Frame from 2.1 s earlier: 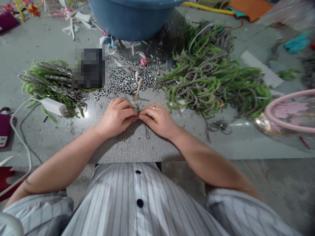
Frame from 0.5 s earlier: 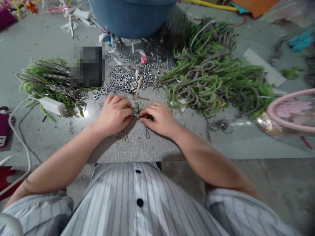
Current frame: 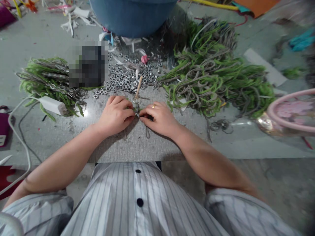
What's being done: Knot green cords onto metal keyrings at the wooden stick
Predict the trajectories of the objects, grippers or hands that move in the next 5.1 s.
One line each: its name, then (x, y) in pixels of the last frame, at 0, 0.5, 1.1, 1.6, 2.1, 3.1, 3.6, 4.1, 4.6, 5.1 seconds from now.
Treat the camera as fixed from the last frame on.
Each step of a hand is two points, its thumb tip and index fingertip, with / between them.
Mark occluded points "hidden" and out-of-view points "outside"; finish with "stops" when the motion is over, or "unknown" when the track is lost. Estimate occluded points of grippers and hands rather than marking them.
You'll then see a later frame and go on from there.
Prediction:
green cord: (137, 112) (137, 112) (137, 113) (137, 113) (138, 114) (146, 115) (145, 116) (147, 115) (154, 113) (155, 112)
left hand: (133, 116)/(133, 117) (133, 115)/(133, 117) (134, 115)/(134, 116) (134, 114)/(133, 116) (137, 119)/(135, 116) (136, 119)/(135, 117) (138, 122)/(138, 115) (137, 120)/(136, 117) (138, 120)/(135, 117) (139, 117)/(134, 119)
right hand: (140, 118)/(139, 118) (139, 118)/(139, 117) (139, 116)/(139, 118) (138, 116)/(139, 119) (140, 117)/(141, 120) (156, 111)/(159, 112) (149, 116)/(153, 116) (152, 114)/(156, 116) (166, 95)/(164, 98) (164, 101)/(169, 102)

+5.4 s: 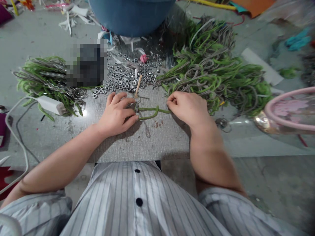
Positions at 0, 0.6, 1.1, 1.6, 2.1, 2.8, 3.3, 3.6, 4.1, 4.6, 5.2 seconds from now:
green cord: (154, 111) (152, 110) (151, 109) (149, 106) (148, 104) (142, 106) (141, 109) (141, 109) (141, 111) (140, 104) (144, 110)
left hand: (137, 116)/(132, 118) (136, 116)/(135, 116) (144, 132)/(147, 116) (144, 134)/(145, 118) (144, 127)/(143, 118) (138, 115)/(139, 115) (137, 117)/(136, 118) (134, 116)/(133, 118) (133, 116)/(132, 118) (135, 117)/(133, 119) (135, 113)/(136, 114)
right hand: (168, 103)/(168, 105) (162, 93)/(162, 96) (156, 99)/(156, 101) (157, 100)/(156, 100) (150, 108)/(148, 111) (141, 118)/(141, 119) (145, 114)/(143, 117) (149, 110)/(146, 111) (147, 110)/(147, 113) (143, 120)/(132, 114) (152, 109)/(148, 107)

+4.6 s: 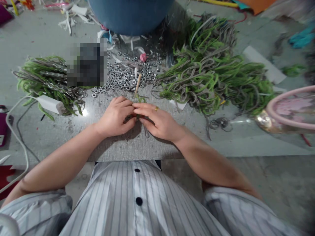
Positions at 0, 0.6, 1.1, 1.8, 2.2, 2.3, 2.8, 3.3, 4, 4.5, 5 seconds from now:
green cord: (140, 103) (144, 109) (143, 108) (143, 108) (143, 105) (144, 105) (144, 105) (143, 108) (140, 110) stops
left hand: (134, 117)/(133, 118) (135, 112)/(135, 113) (132, 111)/(133, 111) (137, 114)/(136, 111) (138, 113)/(136, 112) (140, 112)/(136, 113) (141, 112)/(133, 119) (139, 115)/(135, 118) (132, 119)/(132, 120) (132, 118)/(133, 119) (133, 116)/(133, 118)
right hand: (142, 119)/(131, 113) (152, 108)/(147, 106) (149, 112)/(145, 113) (140, 118)/(135, 114) (140, 115)/(138, 117) (141, 115)/(138, 117) (140, 114)/(138, 117) (141, 117)/(140, 119) (142, 118)/(141, 120) (141, 119)/(141, 121) (140, 117)/(139, 119)

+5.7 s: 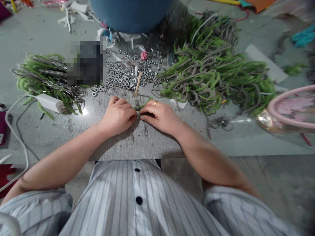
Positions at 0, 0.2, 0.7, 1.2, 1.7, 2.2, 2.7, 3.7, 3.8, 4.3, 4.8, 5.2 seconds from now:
left hand: (133, 115)/(132, 118) (133, 115)/(132, 118) (134, 117)/(131, 118) (136, 119)/(132, 118) (136, 115)/(132, 117) (139, 111)/(133, 114) (141, 113)/(135, 115) (136, 112)/(136, 114) (136, 112)/(136, 115) (133, 112)/(132, 116) (136, 114)/(135, 116) (130, 116)/(128, 119)
right hand: (141, 116)/(138, 116) (142, 116)/(141, 118) (141, 117)/(141, 120) (141, 118)/(139, 120) (139, 116)/(138, 118) (139, 113)/(140, 115) (136, 114)/(143, 115) (135, 113)/(142, 113) (135, 114)/(142, 111) (136, 116)/(143, 110) (137, 118)/(141, 112) (141, 117)/(142, 114)

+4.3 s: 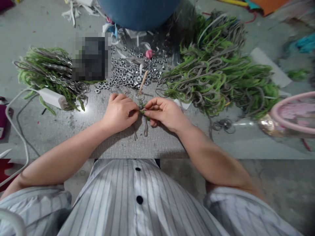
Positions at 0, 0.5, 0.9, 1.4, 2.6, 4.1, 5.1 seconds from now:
green cord: (143, 110) (143, 109) (143, 113) (145, 113) (142, 114) (135, 114) (143, 113)
left hand: (136, 111)/(135, 114) (139, 112)/(138, 114) (133, 115)/(131, 117) (131, 115)/(131, 118) (117, 112)/(117, 114) (116, 108)/(114, 111) (130, 113)/(130, 114)
right hand: (140, 114)/(146, 109) (140, 116)/(145, 110) (145, 115)/(145, 113) (153, 118)/(153, 119) (160, 116)/(161, 119) (141, 117)/(139, 117) (153, 114)/(157, 115)

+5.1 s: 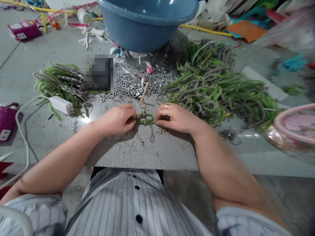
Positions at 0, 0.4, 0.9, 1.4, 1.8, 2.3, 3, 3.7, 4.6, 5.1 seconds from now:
left hand: (132, 120)/(132, 122) (131, 114)/(125, 119) (133, 119)/(130, 119) (134, 123)/(137, 123) (129, 120)/(129, 122) (132, 121)/(131, 120) (138, 121)/(140, 116) (137, 122)/(138, 120) (129, 121)/(131, 124) (132, 123)/(132, 123)
right hand: (155, 122)/(158, 123) (161, 121)/(163, 123) (152, 119)/(150, 115) (142, 126)/(139, 120) (147, 123)/(146, 123) (150, 121)/(147, 117) (151, 115)/(146, 114) (148, 119)/(142, 116) (159, 118)/(159, 121) (160, 119)/(157, 119)

